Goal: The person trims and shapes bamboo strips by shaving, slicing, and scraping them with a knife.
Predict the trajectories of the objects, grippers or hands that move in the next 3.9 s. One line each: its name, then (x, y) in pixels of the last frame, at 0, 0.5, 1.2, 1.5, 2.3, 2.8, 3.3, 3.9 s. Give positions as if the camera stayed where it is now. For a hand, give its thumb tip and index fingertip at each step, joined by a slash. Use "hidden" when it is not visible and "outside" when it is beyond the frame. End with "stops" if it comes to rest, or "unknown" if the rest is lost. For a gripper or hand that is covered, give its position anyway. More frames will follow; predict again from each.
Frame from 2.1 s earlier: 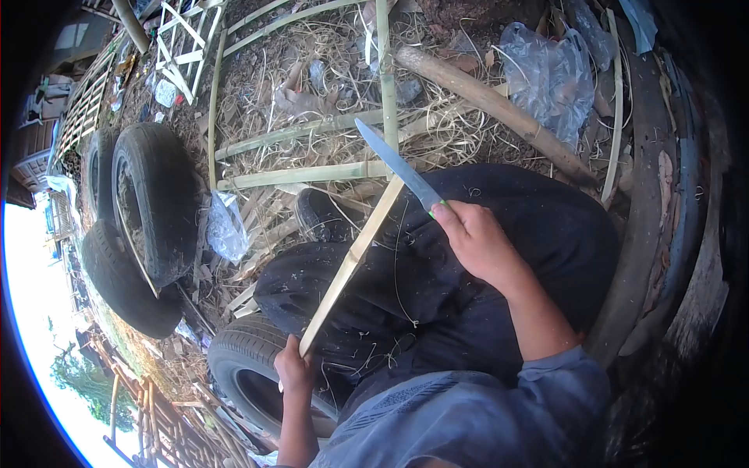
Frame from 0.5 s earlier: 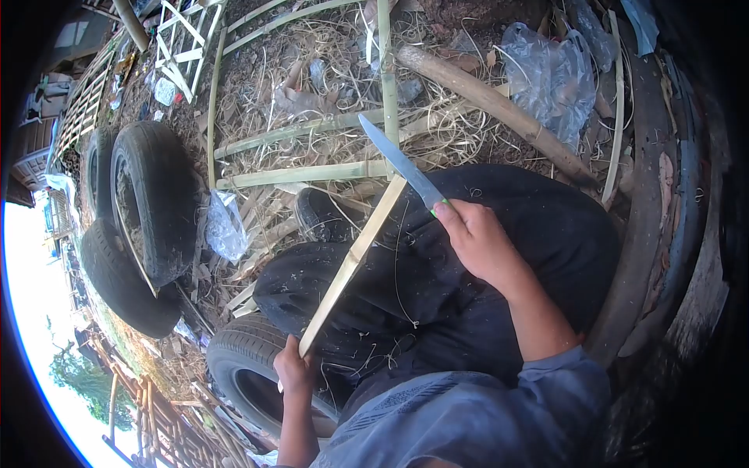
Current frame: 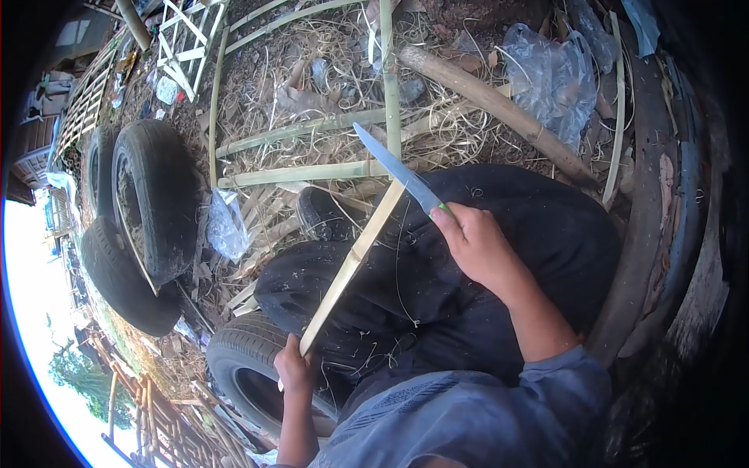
green-handled knife: (413, 184) (373, 237) (393, 188) (372, 230) (357, 239) (367, 214) (385, 189) (374, 199)
pale flat bamboo strip: (349, 267) (346, 275) (339, 286) (335, 288) (335, 284) (332, 283) (332, 278) (331, 275)
right hand: (435, 208)/(447, 229) (398, 256)/(414, 265) (414, 222)/(424, 235) (393, 245)/(406, 249) (385, 245)/(400, 250) (389, 229)/(403, 236) (394, 217)/(400, 224) (390, 219)/(398, 230)

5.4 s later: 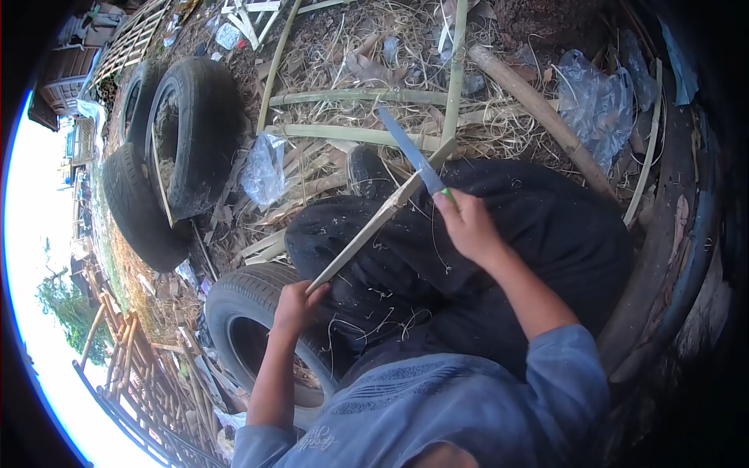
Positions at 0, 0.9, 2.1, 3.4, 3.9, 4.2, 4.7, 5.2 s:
green-handled knife: (426, 172) (436, 158) (440, 163) (422, 199) (421, 204) (417, 202) (415, 204) (416, 208)
right hand: (437, 192)/(441, 208) (446, 186)/(446, 206) (443, 192)/(450, 221) (434, 202)/(452, 236) (431, 207)/(452, 242) (428, 212)/(446, 244) (428, 213)/(448, 244) (427, 220)/(446, 249)

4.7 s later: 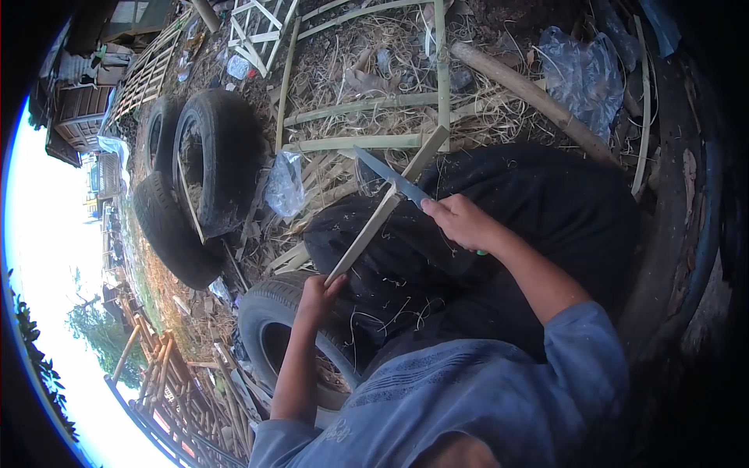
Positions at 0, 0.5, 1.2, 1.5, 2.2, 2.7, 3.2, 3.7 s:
green-handled knife: (412, 192) (413, 195) (381, 174) (381, 175) (445, 203) (455, 176) (433, 184) (393, 239)
pale flat bamboo strip: (374, 223) (373, 225) (376, 227) (375, 232) stops
right hand: (424, 199)/(448, 227) (423, 204)/(447, 232) (399, 201)/(406, 186) (399, 196)/(406, 190) (423, 201)/(429, 218) (433, 209)/(442, 217) (433, 226)/(440, 228) (427, 238)/(427, 234)

